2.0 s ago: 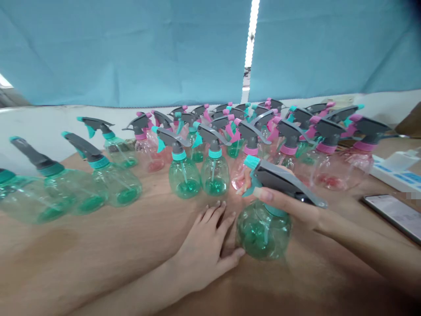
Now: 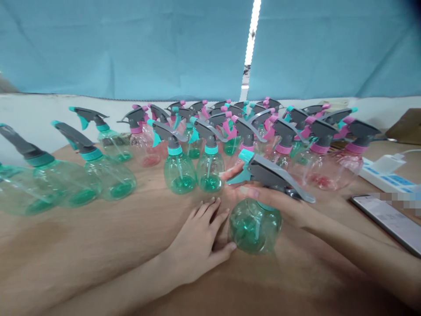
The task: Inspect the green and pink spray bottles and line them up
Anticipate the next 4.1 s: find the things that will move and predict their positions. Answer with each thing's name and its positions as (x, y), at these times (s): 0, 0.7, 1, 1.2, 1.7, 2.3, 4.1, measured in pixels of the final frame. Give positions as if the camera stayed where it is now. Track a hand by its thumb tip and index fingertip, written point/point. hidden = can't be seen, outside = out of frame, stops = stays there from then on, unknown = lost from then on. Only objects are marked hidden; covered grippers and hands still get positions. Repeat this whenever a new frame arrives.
right hand: (243, 193)/(231, 182) (243, 190)/(234, 182) (244, 185)/(232, 184) (243, 185)/(235, 189) (243, 183)/(237, 188) (241, 187)/(232, 178) unknown

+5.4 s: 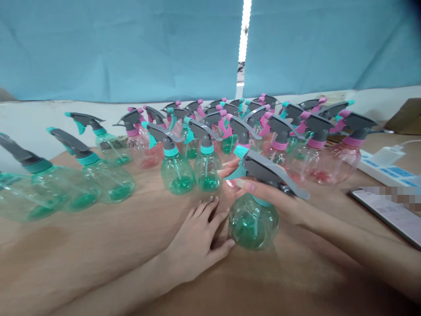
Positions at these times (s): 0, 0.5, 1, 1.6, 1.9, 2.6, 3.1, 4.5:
right hand: (238, 186)/(230, 174) (238, 188)/(229, 166) (239, 189)/(233, 173) (238, 187)/(232, 176) (239, 184)/(238, 188) (238, 182)/(229, 174) stops

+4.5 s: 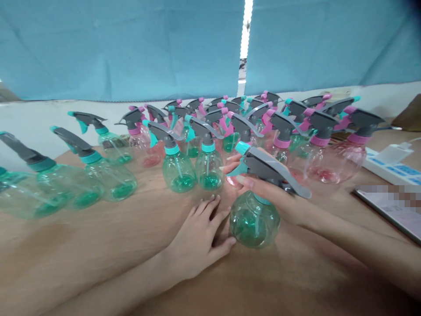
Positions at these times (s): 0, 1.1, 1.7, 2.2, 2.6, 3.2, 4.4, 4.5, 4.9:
green spray bottle with grey and teal trigger: (258, 205) (260, 205) (260, 206) (261, 206) (260, 207) (256, 210) (145, 174) stops
left hand: (233, 242)/(229, 212) (233, 241)/(229, 214) (233, 240)/(230, 211) (233, 241)/(231, 210) (233, 241)/(231, 212) (216, 243)/(215, 220) (131, 247)/(137, 231) stops
right hand: (237, 182)/(231, 171) (239, 178)/(241, 184) (239, 182)/(234, 184) (241, 186)/(231, 173) (240, 189)/(240, 183) (251, 228)/(258, 208) (131, 179)/(141, 153) (132, 177)/(142, 152) (129, 184)/(144, 152)

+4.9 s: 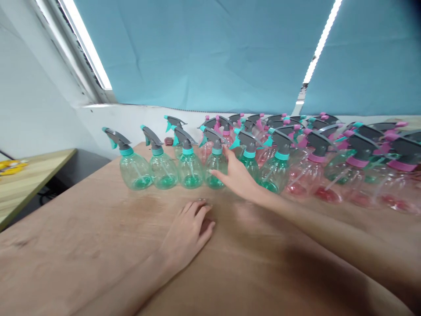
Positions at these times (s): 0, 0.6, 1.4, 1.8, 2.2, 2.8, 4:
green spray bottle with grey and teal trigger: (248, 165) (248, 165) (250, 183) (281, 224) (353, 233) (352, 210) (376, 197)
left hand: (211, 221)/(213, 210) (212, 221)/(214, 211) (226, 225)/(225, 205) (286, 259)/(275, 212) (337, 265)/(328, 209) (338, 243)/(325, 202) (304, 236)/(300, 211)
right hand: (213, 170)/(223, 147) (254, 167)/(256, 165) (241, 184)/(257, 175) (286, 229)/(290, 213) (366, 217)/(328, 187) (362, 179)/(345, 177) (361, 177)/(365, 183)

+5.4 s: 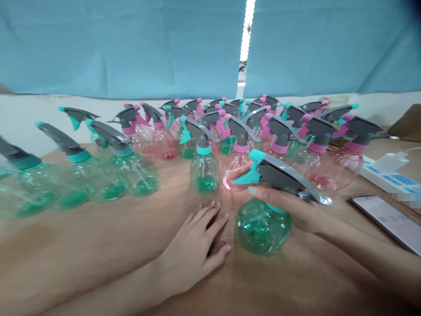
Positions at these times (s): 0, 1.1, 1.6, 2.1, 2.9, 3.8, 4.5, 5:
right hand: (248, 187)/(232, 181) (250, 190)/(235, 189) unknown

